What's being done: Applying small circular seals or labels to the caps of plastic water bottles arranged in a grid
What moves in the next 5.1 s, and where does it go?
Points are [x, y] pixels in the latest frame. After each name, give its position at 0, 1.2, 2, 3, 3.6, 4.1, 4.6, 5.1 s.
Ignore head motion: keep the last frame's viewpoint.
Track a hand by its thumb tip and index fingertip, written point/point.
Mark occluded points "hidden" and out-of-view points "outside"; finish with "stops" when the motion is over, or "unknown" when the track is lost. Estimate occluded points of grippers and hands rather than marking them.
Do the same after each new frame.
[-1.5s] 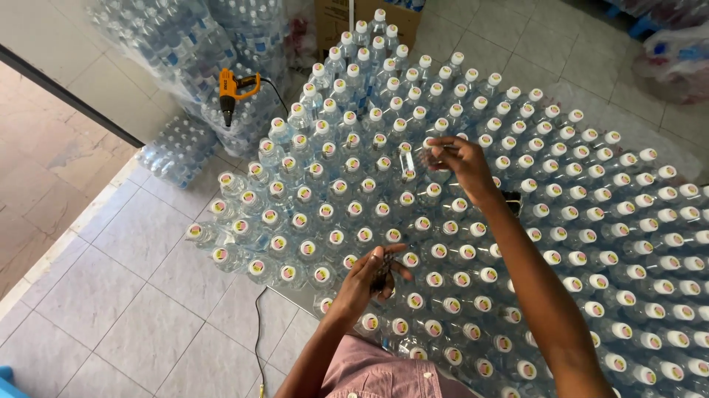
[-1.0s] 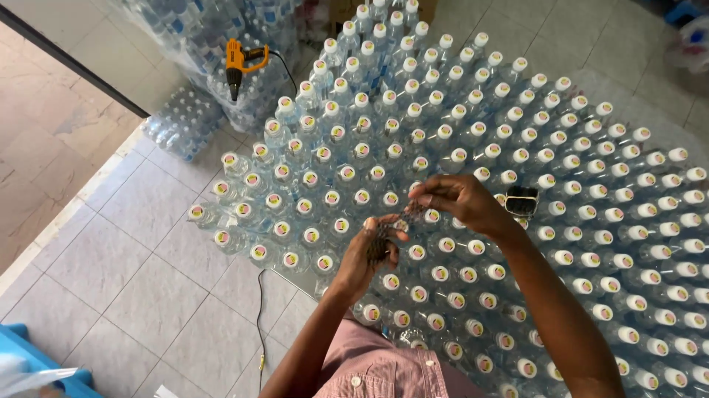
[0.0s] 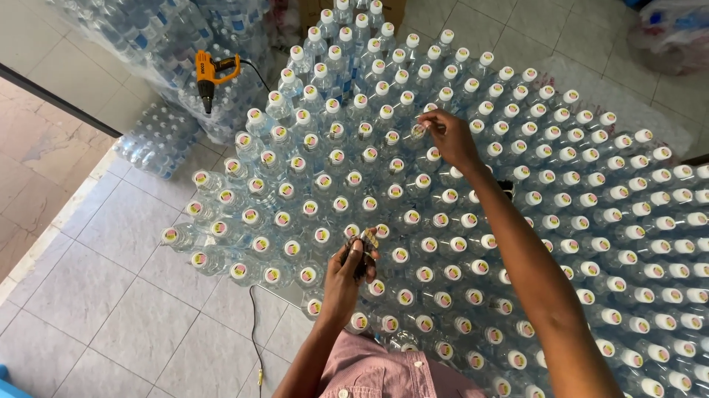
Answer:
bunch of clear plastic cap seals: [363, 250] [381, 254] [362, 256] [361, 253] [395, 277] [388, 277] stops
clear plastic cap seal: hidden [389, 232] [437, 149] stops
clear plastic cap seal: hidden hidden hidden hidden [393, 250] [428, 222] [458, 168] [458, 169]
left hand: [358, 244]/[369, 253] [378, 241]/[389, 227] [371, 244]/[379, 227] [367, 243]/[377, 228] [389, 252]/[409, 239] [388, 253]/[411, 244] [378, 249]/[404, 243] [382, 249]/[408, 244]
right hand: [427, 122]/[419, 119] [386, 244]/[385, 219] [439, 144]/[437, 129] [433, 166]/[428, 143] [394, 259]/[390, 238] [430, 225]/[426, 211] [460, 160]/[458, 156] [462, 181]/[461, 172]

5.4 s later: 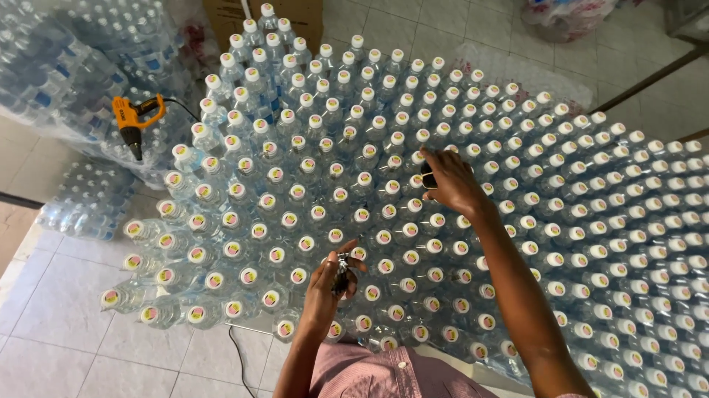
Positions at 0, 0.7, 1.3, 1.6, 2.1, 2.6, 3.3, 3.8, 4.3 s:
bunch of clear plastic cap seals: [341, 275] [360, 282] [398, 298] [414, 308] [408, 316] [358, 285] [356, 277] [357, 272] [375, 282]
dark rubber-banded bundle of seals: [430, 177] [664, 259] [680, 292] [680, 292] [680, 292] [680, 292] [680, 292] [680, 292] hidden
clear plastic cap seal: hidden hidden hidden hidden [422, 292] [430, 200] [424, 156] [422, 154] hidden
left hand: [333, 254]/[356, 243] [358, 267]/[372, 249] [396, 281]/[417, 270] [414, 295]/[429, 300] [413, 296]/[433, 299] [349, 273]/[372, 260] [349, 263]/[371, 253] [349, 259]/[373, 251] [376, 266]/[394, 276]
right hand: [427, 200]/[422, 150] [630, 254]/[677, 249] [565, 272]/[574, 254] [425, 304]/[431, 272] [422, 300]/[425, 281] [440, 198]/[435, 183] [420, 160]/[422, 149] [423, 168]/[423, 141] [385, 270]/[380, 251]

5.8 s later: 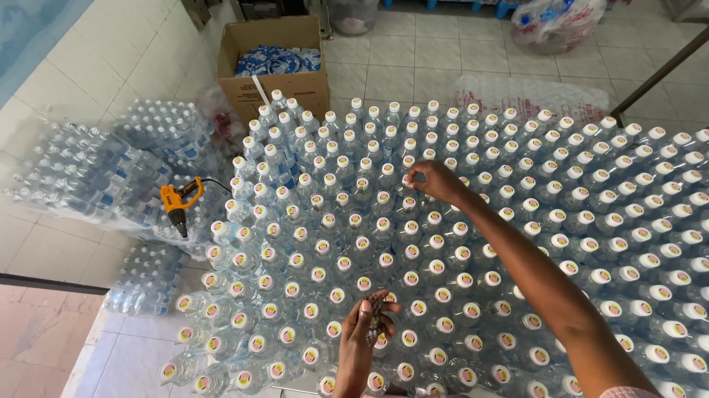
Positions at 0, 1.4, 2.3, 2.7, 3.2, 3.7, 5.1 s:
bunch of clear plastic cap seals: [377, 317] [389, 314] [382, 311] [388, 313] [406, 310] [399, 315] [385, 314]
clear plastic cap seal: hidden hidden hidden hidden [407, 287] [429, 217] [450, 164]
left hand: [366, 300]/[390, 295] [381, 297]/[396, 281] [377, 293]/[392, 279] [381, 292]/[389, 276] [409, 296]/[421, 279] [397, 296]/[414, 285] [380, 294]/[400, 285]
right hand: [407, 187]/[410, 182] [436, 183]/[431, 172] [430, 184]/[433, 166] [429, 188]/[425, 166] [404, 298]/[397, 284] [429, 221]/[422, 213] [450, 171]/[449, 163]

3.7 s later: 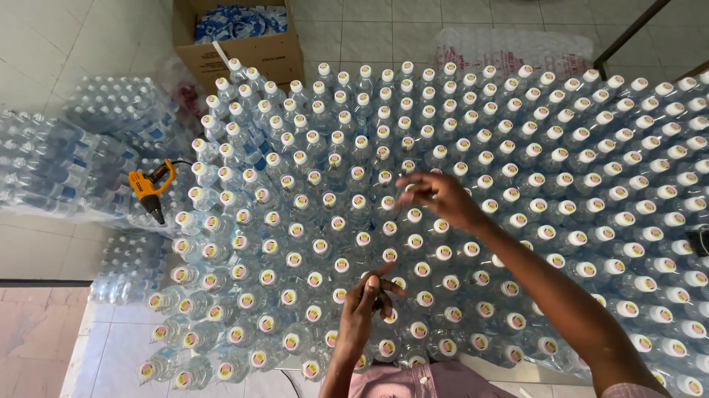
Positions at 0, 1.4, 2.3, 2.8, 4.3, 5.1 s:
bunch of clear plastic cap seals: [377, 296] [364, 295] [367, 298] [391, 305] [368, 295] [373, 289]
clear plastic cap seal: [403, 192] [426, 131] [424, 130] hidden hidden hidden
clear plastic cap seal: hidden hidden hidden [387, 286] [443, 154] [438, 152]
left hand: [373, 278]/[392, 263] [356, 277]/[377, 264] [361, 278]/[380, 266] [386, 284]/[400, 269] [357, 281]/[376, 255] [352, 269]/[386, 253]
right hand: [403, 197]/[396, 188] [426, 138]/[426, 130] [419, 138]/[423, 110] [391, 299]/[382, 283] [442, 158]/[445, 154] [440, 167]/[430, 153]

